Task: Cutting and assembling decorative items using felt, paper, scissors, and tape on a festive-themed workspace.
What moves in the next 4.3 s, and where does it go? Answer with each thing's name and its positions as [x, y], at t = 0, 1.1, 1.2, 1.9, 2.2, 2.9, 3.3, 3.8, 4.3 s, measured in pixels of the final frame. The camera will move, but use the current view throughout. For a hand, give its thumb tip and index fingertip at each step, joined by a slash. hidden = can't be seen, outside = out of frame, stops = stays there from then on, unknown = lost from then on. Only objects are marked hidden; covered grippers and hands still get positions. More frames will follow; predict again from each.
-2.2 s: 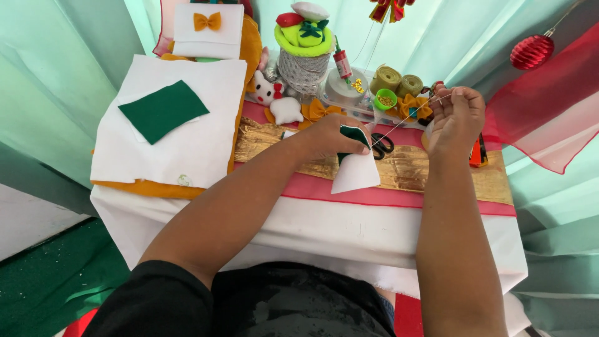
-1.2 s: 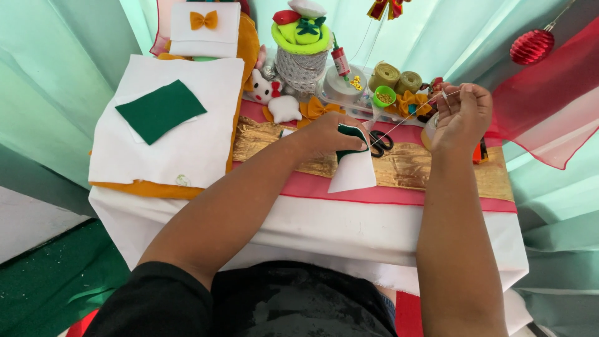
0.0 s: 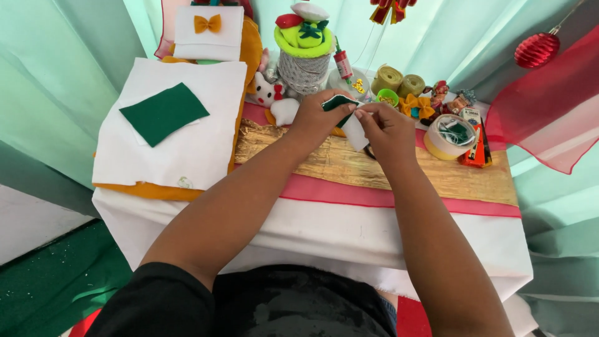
green and white felt piece: [350, 118] [351, 118] [352, 118] [348, 116] [352, 119] [353, 123] [338, 89] [355, 105] [357, 109]
sewing needle with white thread: [358, 107] [360, 107] [360, 107] [358, 108] [374, 100] [384, 107] [379, 133] [401, 97] hidden
left hand: [352, 104]/[353, 95] [356, 103]/[355, 94] [356, 103]/[356, 94] [355, 108]/[358, 101] [350, 100]/[349, 95] [348, 101]/[350, 95] [328, 72]/[331, 68] [343, 86]/[344, 78] [350, 93]/[352, 88]
right hand: [358, 111]/[357, 110] [361, 107]/[361, 112] [361, 107]/[360, 112] [364, 103]/[359, 115] [379, 96]/[380, 98] [394, 109]/[391, 86] [387, 136]/[356, 119] [412, 93]/[406, 87] [339, 126]/[391, 73]

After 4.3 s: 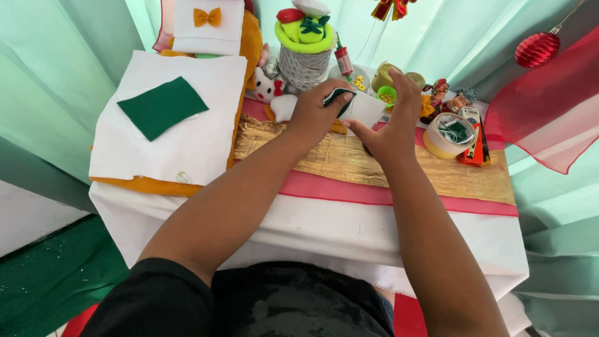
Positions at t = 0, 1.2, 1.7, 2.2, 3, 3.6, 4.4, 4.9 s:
green and white felt piece: [358, 107] [366, 148] [366, 140] [349, 111] [346, 111] [345, 113] [344, 110] [346, 108]
sewing needle with white thread: hidden [432, 89] [377, 109] [364, 101] [355, 106] [355, 106] [349, 108] [367, 111]
left hand: [351, 91]/[353, 85] [368, 124]/[372, 121] [367, 117]/[369, 112] [349, 94]/[347, 94] [350, 94]/[351, 92] [352, 98]/[350, 92] [348, 95]/[347, 91] [339, 88]/[342, 83]
right hand: [340, 124]/[393, 71] [440, 87]/[440, 92] [389, 108]/[380, 111] [370, 102]/[368, 99] [359, 109]/[357, 107] [358, 110]/[355, 109] [353, 114]/[350, 106] [371, 114]/[370, 107]

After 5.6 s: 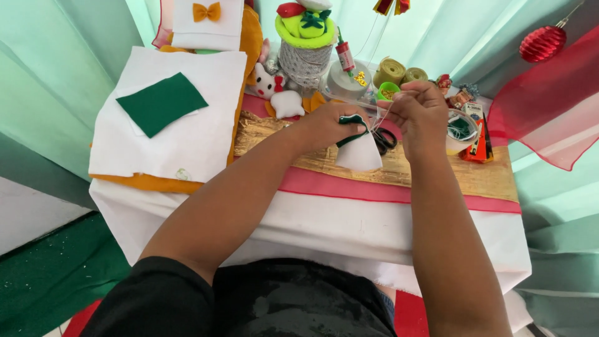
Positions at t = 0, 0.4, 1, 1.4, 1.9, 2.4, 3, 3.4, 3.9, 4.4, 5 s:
green and white felt piece: [358, 145] [360, 153] [364, 127] [343, 90] [347, 93] [354, 104] [356, 103] [356, 104] [355, 104] [358, 116] [367, 141]
sewing needle with white thread: [393, 98] [376, 111] [388, 101] [380, 102] [369, 104] [359, 105] [360, 111] [359, 118] [361, 129] [387, 93] [404, 95]
left hand: [363, 127]/[369, 122] [369, 137]/[375, 131] [361, 106]/[366, 101] [331, 76]/[334, 71] [335, 78]/[340, 74] [354, 97]/[358, 89] [353, 92]/[355, 86] [354, 92]/[355, 87] [352, 91]/[354, 87] [356, 99]/[356, 92] [366, 121]/[364, 115]
right hand: [396, 94]/[404, 89] [383, 110]/[385, 94] [401, 94]/[398, 97] [381, 121]/[376, 124] [359, 129]/[354, 132] [359, 109]/[358, 110] [359, 118]/[356, 120] [360, 127]/[357, 129] [365, 128]/[362, 133] [397, 98]/[388, 100] [416, 90]/[410, 93]

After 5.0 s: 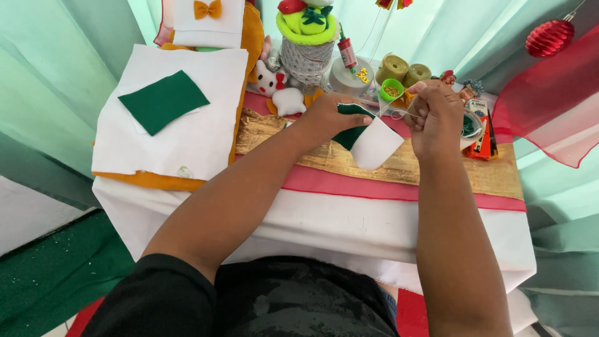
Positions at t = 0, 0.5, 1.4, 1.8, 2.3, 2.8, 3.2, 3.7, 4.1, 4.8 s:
green and white felt piece: [369, 138] [369, 142] [361, 132] [320, 72] [310, 62] [340, 88] [354, 107] stops
sewing needle with white thread: [407, 91] [405, 91] [377, 112] [380, 114] [385, 113] [395, 95] [377, 95] [363, 97] stops
left hand: [368, 117]/[366, 112] [371, 119]/[368, 116] [361, 113]/[363, 106] [311, 48]/[317, 47] [293, 38]/[274, 30] [329, 68]/[328, 58] [352, 91]/[353, 85] [355, 92]/[356, 88] [356, 93]/[356, 88] [357, 96]/[361, 91]
right hand: [419, 86]/[413, 89] [420, 86]/[412, 90] [386, 118]/[380, 112] [384, 106]/[375, 122] [392, 115]/[387, 92] [408, 92]/[412, 87] [384, 92]/[383, 88] [365, 99]/[363, 103] [365, 99]/[364, 103] [364, 99]/[371, 92]

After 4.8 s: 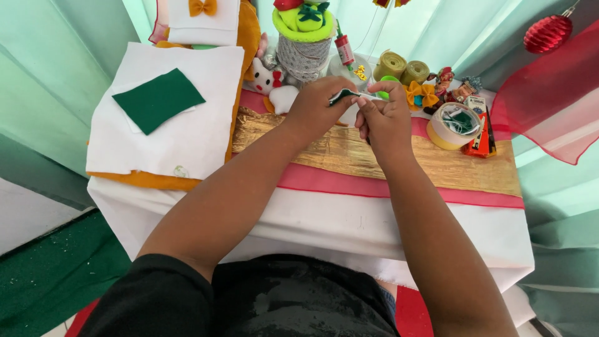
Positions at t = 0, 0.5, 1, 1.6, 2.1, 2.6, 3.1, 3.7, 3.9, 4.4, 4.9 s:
green and white felt piece: [349, 103] [355, 96] [354, 98] [349, 115] [352, 137] [356, 148] [359, 130] [364, 133] [356, 140] [347, 150] [345, 156]
sewing needle with white thread: [359, 97] hidden hidden [402, 89] [416, 87] [394, 95] [371, 107] [383, 96] [417, 90] [456, 88] [457, 85]
left hand: [355, 94]/[359, 89] [352, 83]/[353, 77] [348, 81]/[352, 74] [344, 88]/[351, 83] [358, 111]/[366, 107] [365, 127]/[375, 124] [360, 103]/[368, 100] [364, 122]/[365, 110] [363, 121]/[365, 115] [361, 133]/[366, 127] [359, 142]/[363, 142]
right hand: [362, 97]/[369, 90] [362, 102]/[376, 80] [354, 114]/[370, 78] [410, 86]/[410, 78] [419, 78]/[421, 79] [390, 99]/[396, 86] [378, 102]/[372, 105] [389, 93]/[389, 95] [425, 87]/[427, 89] [467, 82]/[469, 83] [466, 77]/[465, 77]

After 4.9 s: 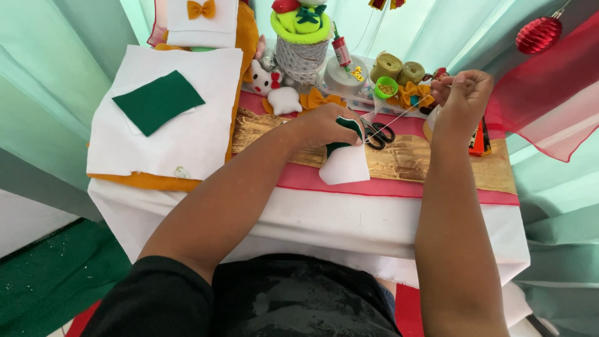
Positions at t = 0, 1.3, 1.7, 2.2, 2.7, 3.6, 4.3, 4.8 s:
green and white felt piece: [344, 154] [343, 159] [339, 139] [339, 140] [335, 119] [337, 126] [331, 113] [331, 113]
sewing needle with white thread: [453, 84] [501, 83] [524, 90] [534, 95] hidden hidden hidden hidden
black-handled scissors: [373, 131] [373, 131] [373, 131] [373, 131] [373, 131] [368, 131] [360, 125] [353, 127]
left hand: [359, 140]/[363, 141] [355, 145]/[348, 143] [347, 120]/[334, 119] [345, 118]/[336, 121] [338, 97]/[338, 93] [349, 109]/[350, 103] [330, 88]/[331, 89] [330, 89]/[331, 91]
right hand: [462, 77]/[461, 77] [511, 87]/[503, 78] [533, 95]/[524, 86] [541, 100]/[533, 90] [414, 118]/[407, 113] [377, 139]/[375, 125] [373, 129]/[365, 117] [360, 130]/[354, 116]

